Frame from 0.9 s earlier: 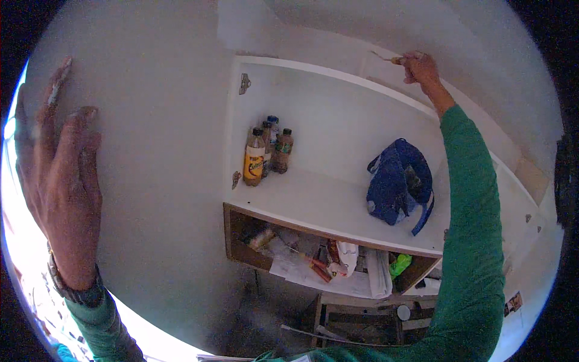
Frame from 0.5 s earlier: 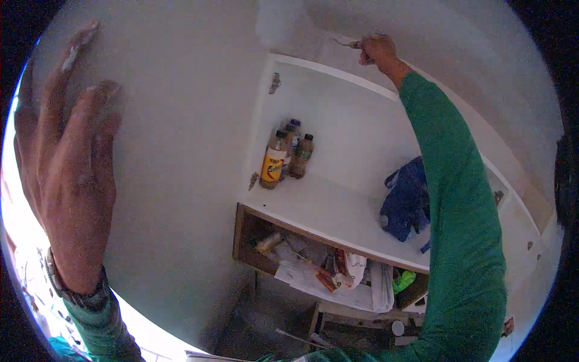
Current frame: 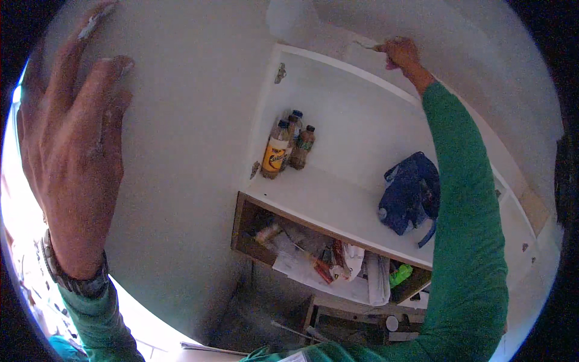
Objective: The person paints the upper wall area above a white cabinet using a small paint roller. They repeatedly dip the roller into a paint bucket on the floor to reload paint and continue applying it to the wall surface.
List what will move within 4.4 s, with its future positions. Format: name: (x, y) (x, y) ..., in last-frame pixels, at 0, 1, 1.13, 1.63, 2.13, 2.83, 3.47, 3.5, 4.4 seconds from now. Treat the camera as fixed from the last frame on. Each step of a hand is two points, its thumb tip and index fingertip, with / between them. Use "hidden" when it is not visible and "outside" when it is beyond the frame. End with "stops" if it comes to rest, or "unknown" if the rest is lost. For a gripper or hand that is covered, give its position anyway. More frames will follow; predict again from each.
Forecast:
small white paint roller with yellow handle: (360, 44) (398, 62) (416, 73) (390, 54) (337, 30) (402, 61) (393, 49) (386, 44) (326, 1)
left hand: (94, 98)/(100, 65) (96, 89)/(106, 57) (95, 92)/(104, 61) (88, 97)/(98, 64) (97, 98)/(108, 62) (93, 97)/(102, 69) (102, 95)/(106, 79) (101, 95)/(105, 80) (110, 98)/(120, 74)
right hand: (384, 57)/(380, 47) (420, 78)/(418, 67) (435, 88)/(436, 77) (415, 68)/(415, 67) (354, 35)/(352, 28) (428, 75)/(425, 70) (424, 64)/(424, 59) (416, 57)/(417, 52) outside

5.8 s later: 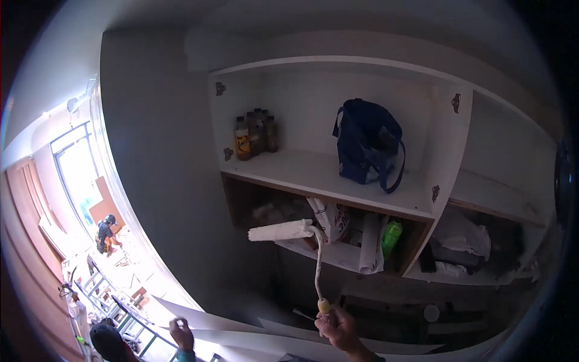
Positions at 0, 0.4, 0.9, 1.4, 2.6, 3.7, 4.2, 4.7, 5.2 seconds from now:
small white paint roller with yellow handle: (319, 251) (280, 288) (296, 279) (338, 263) outside outside stops
left hand: (182, 323)/(181, 323) (227, 361)/outside outside outside outside unknown
right hand: (317, 323)/(318, 319) (317, 333)/(322, 338) (321, 334)/(322, 331) (335, 337)/(338, 336) outside outside outside outside outside

